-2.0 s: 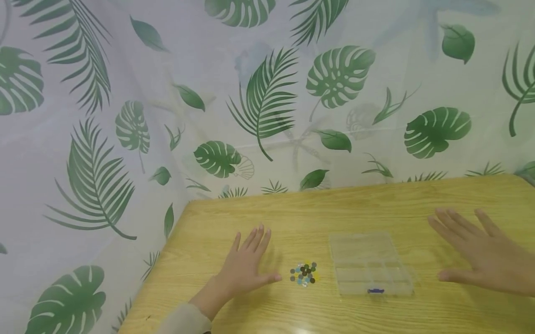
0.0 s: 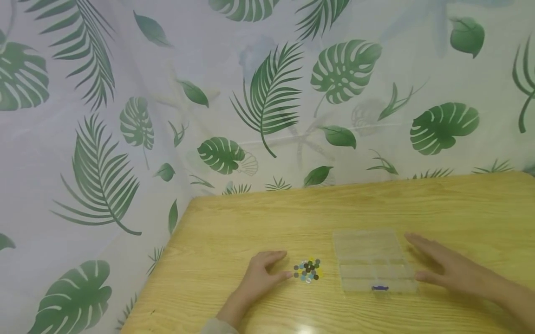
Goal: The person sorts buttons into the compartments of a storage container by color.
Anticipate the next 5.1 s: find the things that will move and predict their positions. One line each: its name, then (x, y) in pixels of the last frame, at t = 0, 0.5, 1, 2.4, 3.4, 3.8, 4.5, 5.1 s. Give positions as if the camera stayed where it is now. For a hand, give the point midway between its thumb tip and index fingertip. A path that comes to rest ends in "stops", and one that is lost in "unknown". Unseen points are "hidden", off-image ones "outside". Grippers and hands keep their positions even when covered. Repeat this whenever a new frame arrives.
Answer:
gray round button: (296, 275) (296, 275) (296, 275) (297, 275) (298, 276) (298, 274) (310, 266) (337, 263)
left hand: (296, 254) (299, 261) (300, 267) (304, 269) (304, 270) (304, 268) (314, 260) (338, 259)
right hand: (405, 245) (401, 251) (399, 258) stops

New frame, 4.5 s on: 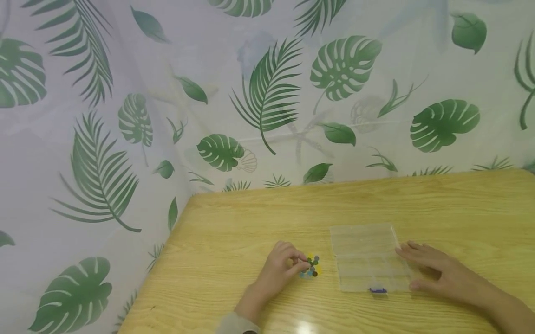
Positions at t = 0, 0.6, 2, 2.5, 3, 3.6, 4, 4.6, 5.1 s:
gray round button: (309, 263) (336, 260) (388, 260) (400, 262) (399, 262) (395, 268) stops
left hand: (313, 257) (337, 256) (384, 253) (396, 256) (394, 254) (385, 256) (372, 254) (346, 251) (328, 252)

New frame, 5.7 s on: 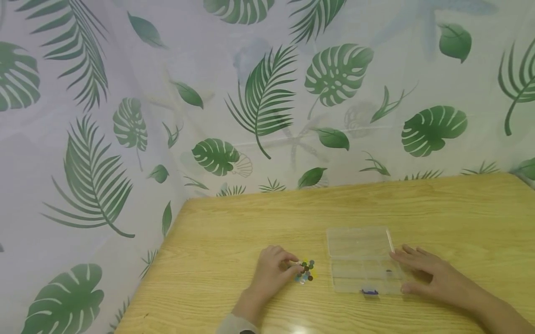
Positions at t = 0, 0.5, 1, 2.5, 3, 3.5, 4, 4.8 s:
gray round button: (290, 267) (290, 267) (291, 267) (292, 269) (292, 266) (296, 260) (309, 255) (343, 254)
left hand: (306, 258) (297, 256) (299, 261) (299, 262) (298, 258) (302, 254) (314, 249) (344, 248)

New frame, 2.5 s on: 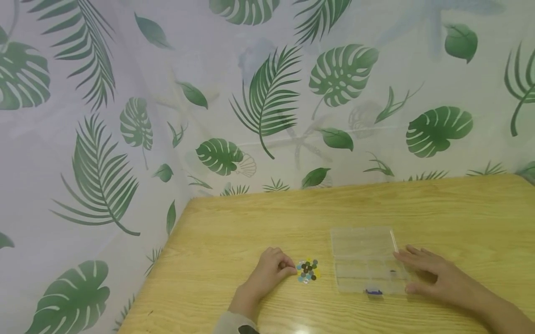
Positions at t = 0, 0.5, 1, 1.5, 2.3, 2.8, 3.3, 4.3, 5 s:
gray round button: (295, 269) (295, 266) (299, 259) (313, 255) (346, 254) (369, 256) (390, 258) (398, 271) (398, 271)
left hand: (303, 262) (302, 258) (306, 254) (317, 249) (347, 248) (367, 250) (385, 252) (380, 253) (347, 257)

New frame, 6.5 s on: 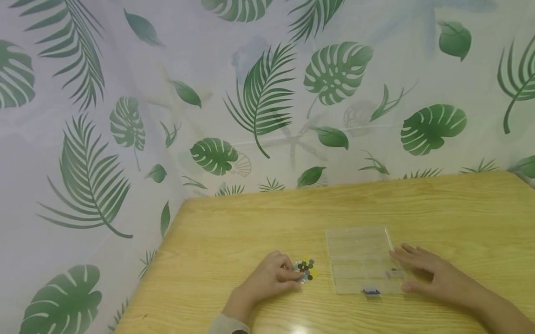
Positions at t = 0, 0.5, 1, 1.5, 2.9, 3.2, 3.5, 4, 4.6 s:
shiny white button: (302, 282) (302, 282) (302, 285) (301, 286) (302, 286) (301, 286) (301, 284) (309, 272) (336, 271)
left hand: (308, 273) (308, 277) (308, 279) (307, 280) (307, 279) (305, 277) (306, 275) (311, 267) (336, 263)

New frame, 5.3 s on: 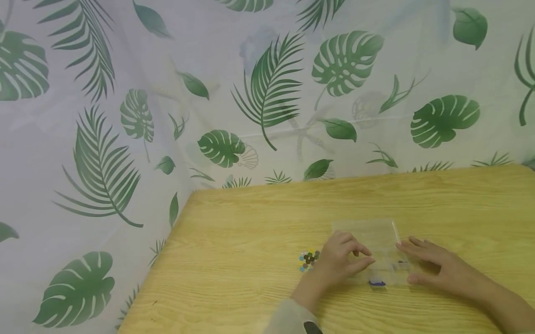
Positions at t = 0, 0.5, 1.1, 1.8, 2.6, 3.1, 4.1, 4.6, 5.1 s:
shiny white button: (373, 258) (388, 262) (402, 265) hidden hidden hidden hidden hidden hidden
left hand: (370, 252) (385, 254) (397, 259) (388, 259) (358, 255) (326, 250) (307, 260) (309, 265) (308, 264)

